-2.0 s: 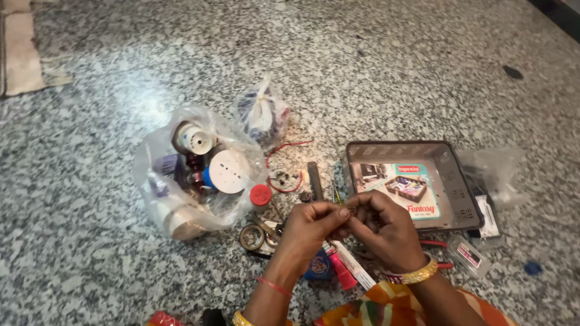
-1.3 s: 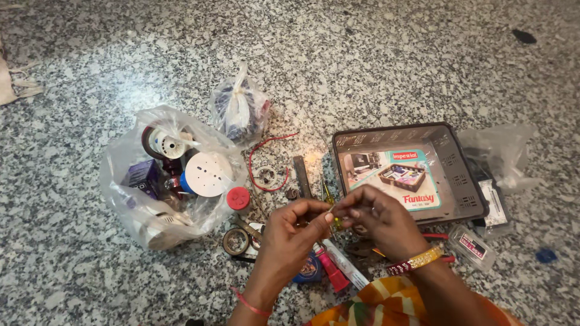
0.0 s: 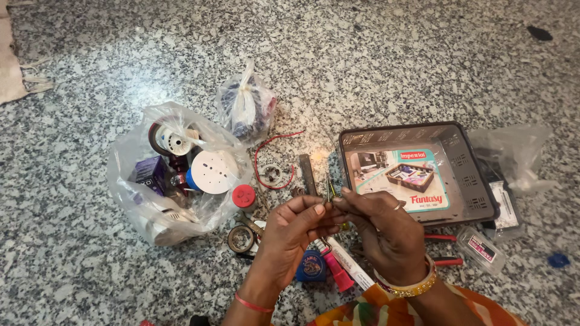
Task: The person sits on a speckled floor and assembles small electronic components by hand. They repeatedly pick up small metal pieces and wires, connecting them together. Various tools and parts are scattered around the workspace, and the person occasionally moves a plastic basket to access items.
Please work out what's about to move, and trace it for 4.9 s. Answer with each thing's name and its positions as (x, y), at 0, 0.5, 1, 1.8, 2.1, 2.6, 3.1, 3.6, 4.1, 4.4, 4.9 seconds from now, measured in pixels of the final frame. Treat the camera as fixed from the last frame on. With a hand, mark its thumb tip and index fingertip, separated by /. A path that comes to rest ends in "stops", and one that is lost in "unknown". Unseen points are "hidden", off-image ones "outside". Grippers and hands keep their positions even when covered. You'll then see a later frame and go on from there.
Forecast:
small metal bolt with nut: (329, 206) (330, 207) (339, 209) stops
left hand: (318, 204)/(327, 206) (322, 207)/(330, 206) (334, 216)/(336, 210) stops
right hand: (353, 214)/(348, 192) (347, 218)/(343, 202) (353, 216)/(346, 202) (347, 213)/(344, 203) (347, 213)/(346, 206) (349, 211)/(346, 204) (346, 211)/(348, 207) (347, 210)/(348, 211) (348, 215)/(346, 203) stops

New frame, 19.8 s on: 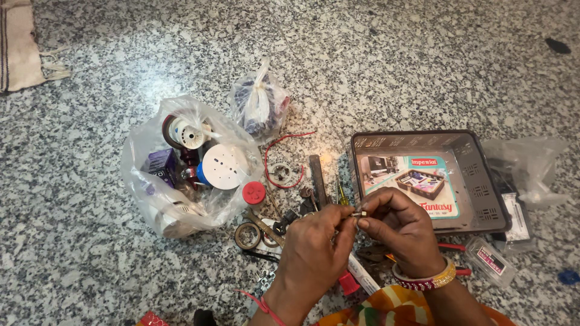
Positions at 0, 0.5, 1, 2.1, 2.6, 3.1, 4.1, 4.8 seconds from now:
right hand: (366, 223)/(368, 210) (366, 223)/(367, 209) (370, 216)/(366, 210) (366, 225)/(369, 198) (366, 222)/(367, 193) (365, 226)/(368, 191) (368, 225)/(374, 199) (369, 216)/(365, 214)

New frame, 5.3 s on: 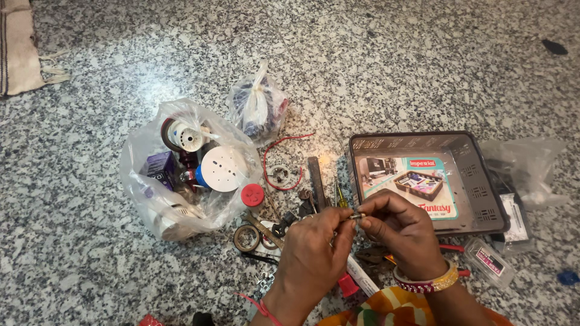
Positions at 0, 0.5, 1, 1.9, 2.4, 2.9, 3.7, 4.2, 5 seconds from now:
right hand: (367, 222)/(363, 211) (364, 217)/(368, 222) (369, 222)/(363, 208) (366, 222)/(365, 215) (365, 220)/(368, 219) (368, 218)/(370, 230) (370, 227)/(370, 215) (370, 226)/(368, 213) (367, 219)/(367, 225)

